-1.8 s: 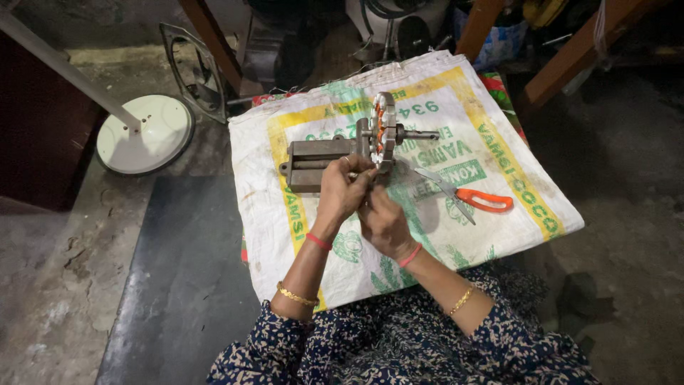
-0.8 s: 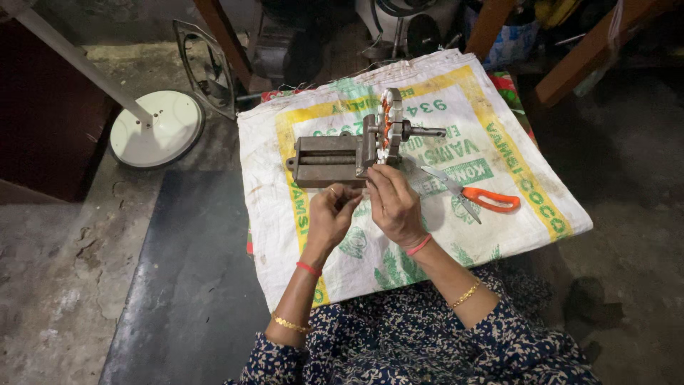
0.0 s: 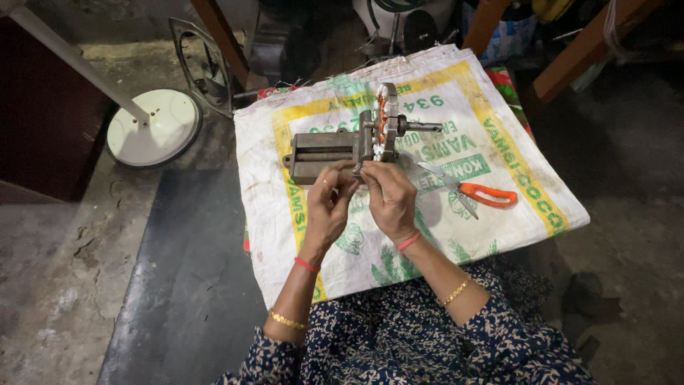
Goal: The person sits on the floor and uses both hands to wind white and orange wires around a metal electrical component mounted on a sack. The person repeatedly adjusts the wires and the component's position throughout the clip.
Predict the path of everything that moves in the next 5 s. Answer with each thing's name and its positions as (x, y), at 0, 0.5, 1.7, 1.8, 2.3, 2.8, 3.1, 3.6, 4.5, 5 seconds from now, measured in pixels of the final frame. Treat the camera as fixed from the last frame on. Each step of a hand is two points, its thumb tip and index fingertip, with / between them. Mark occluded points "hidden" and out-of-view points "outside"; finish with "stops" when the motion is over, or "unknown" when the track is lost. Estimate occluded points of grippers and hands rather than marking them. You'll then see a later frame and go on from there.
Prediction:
thin copper wire: (358, 174) (367, 175) (388, 158) (389, 157) (389, 156) (378, 149) (371, 144) (360, 136) (354, 189) (365, 176)
left hand: (355, 185)/(354, 178) (359, 177)/(367, 168) (366, 180)/(371, 170) (368, 180)/(373, 169) (366, 167)/(371, 162) (371, 147)/(369, 151) (365, 144)/(363, 149) (350, 140)/(345, 148) (352, 194)/(344, 200) (364, 175)/(371, 167)
right hand: (366, 174)/(367, 167) (367, 180)/(366, 174) (399, 156)/(404, 156) (401, 156)/(404, 155) (404, 152)/(407, 151) (402, 149)/(406, 146) (402, 148)/(405, 143) (408, 149)/(405, 139) (365, 188)/(356, 171) (368, 184)/(367, 179)

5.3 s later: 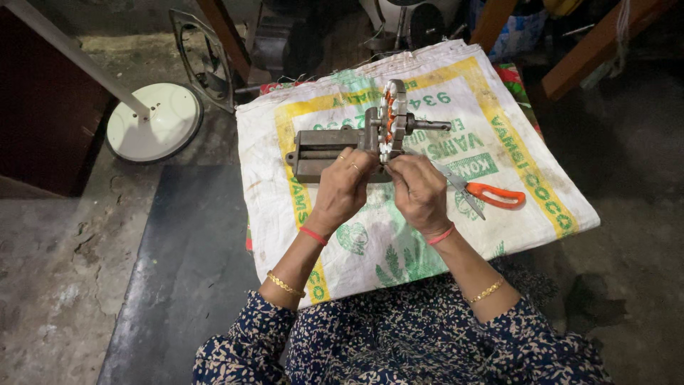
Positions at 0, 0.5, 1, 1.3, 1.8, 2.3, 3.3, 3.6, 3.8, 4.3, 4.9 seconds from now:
thin copper wire: (383, 164) (392, 155) (395, 151) (397, 151) (392, 144) (388, 136) (367, 132) (361, 149) stops
left hand: (370, 170)/(376, 162) (372, 163)/(380, 157) (373, 166)/(383, 151) (378, 158)/(381, 152) (381, 141)/(374, 142) (379, 136)/(375, 141) (356, 137)/(353, 146) (353, 151)/(350, 161) (354, 153)/(350, 163) (356, 150)/(352, 155) (358, 149)/(354, 156)
right hand: (393, 168)/(394, 164) (405, 156)/(409, 155) (409, 157)/(413, 155) (410, 153)/(415, 151) (408, 149)/(414, 148) (408, 143)/(412, 141) (411, 139)/(418, 138) (408, 152)/(413, 158) (400, 166)/(407, 167) stops

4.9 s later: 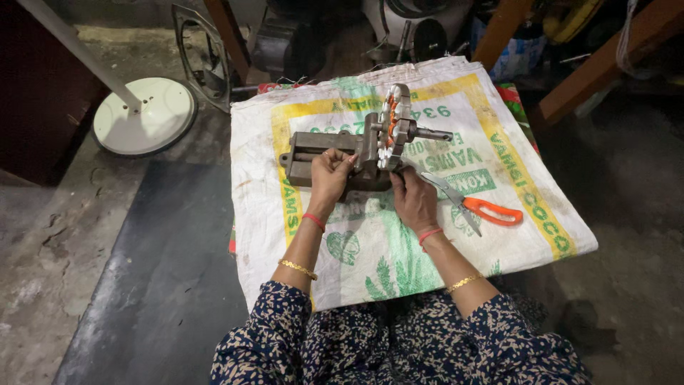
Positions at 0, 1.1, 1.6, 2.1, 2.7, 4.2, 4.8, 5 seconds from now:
thin copper wire: (359, 156) (360, 155) (361, 156) (361, 156) (353, 186) (371, 182) (381, 174) (383, 177)
left hand: (354, 156)/(350, 163) (353, 157)/(349, 163) (354, 157)/(350, 164) (353, 158)/(350, 163) (342, 194)/(342, 199) (363, 193)/(369, 188) (374, 179)/(378, 177) (372, 181)/(381, 171)
right hand: (392, 174)/(400, 179) (392, 174)/(399, 177) (393, 175)/(399, 177) (393, 175)/(399, 178) (396, 181)/(398, 183) (385, 186)/(377, 169) (380, 190)/(378, 181) (388, 192)/(381, 182)

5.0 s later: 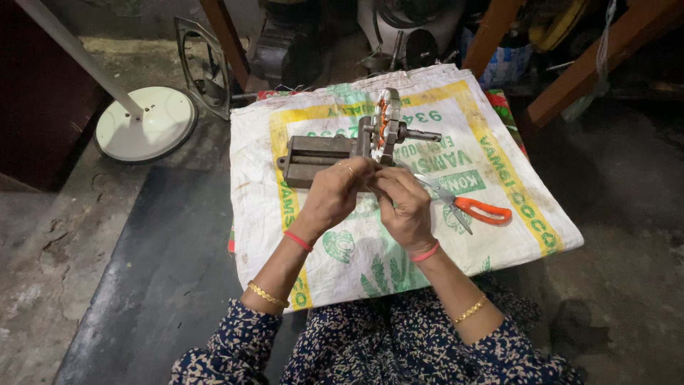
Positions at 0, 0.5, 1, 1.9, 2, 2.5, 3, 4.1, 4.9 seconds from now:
thin copper wire: (375, 174) (386, 164) (386, 160) (387, 157) (386, 158) (380, 144) (372, 137) (354, 140) (357, 181)
left hand: (364, 178)/(373, 168) (361, 180)/(373, 167) (358, 173)/(373, 162) (357, 176)/(372, 163) (359, 171)/(369, 161) (371, 145)/(368, 146) (361, 135)/(364, 142) (343, 140)/(335, 152) (351, 197)/(345, 208)
right hand: (380, 189)/(373, 179) (408, 176)/(397, 163) (398, 160)/(402, 160) (400, 160)/(403, 158) (399, 159)/(404, 157) (402, 149)/(405, 146) (400, 150)/(404, 145) (409, 149)/(417, 151) (369, 180)/(368, 161)

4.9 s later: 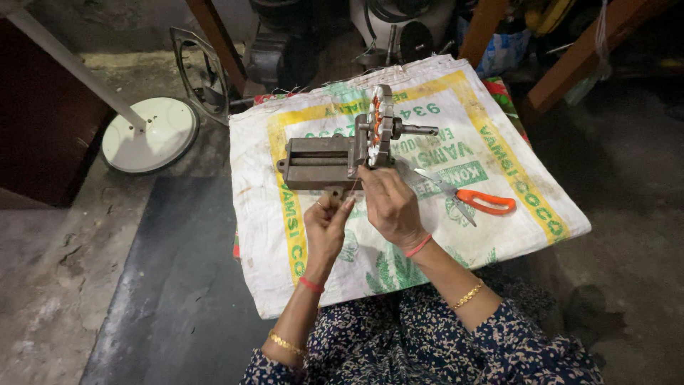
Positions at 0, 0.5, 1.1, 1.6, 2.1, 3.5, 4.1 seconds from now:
thin copper wire: (355, 185) (356, 179) (377, 172) (384, 163) (385, 156) (364, 138) (354, 144)
left hand: (350, 201)/(345, 212) (350, 187)/(345, 190) (363, 191)/(370, 184) (359, 191)/(365, 181) (354, 183)/(363, 174) (354, 140)/(347, 153) (345, 149)/(338, 161)
right hand: (365, 184)/(363, 164) (369, 184)/(365, 173) (386, 175)/(388, 173) (393, 166)/(398, 165) (398, 161)/(403, 161) (400, 151)/(404, 146) (403, 148)/(407, 152)

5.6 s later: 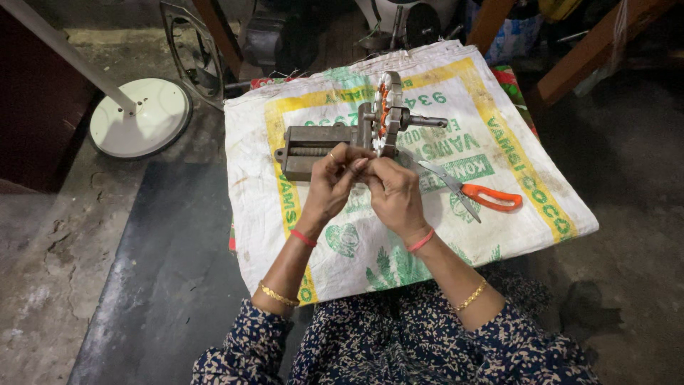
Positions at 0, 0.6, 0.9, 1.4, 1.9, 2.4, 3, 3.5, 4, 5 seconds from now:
thin copper wire: (369, 163) (372, 166) (373, 166) (378, 160) (385, 161) (387, 153) (387, 153) (384, 156) (384, 154) (380, 140)
right hand: (369, 174)/(363, 170) (377, 173)/(378, 170) (378, 173)/(381, 169) (389, 162)/(394, 162) (398, 158)/(403, 158) (399, 154)/(406, 156) (404, 157)/(409, 155) (389, 156)/(397, 158) (392, 157)/(403, 157) (409, 136)/(412, 133)

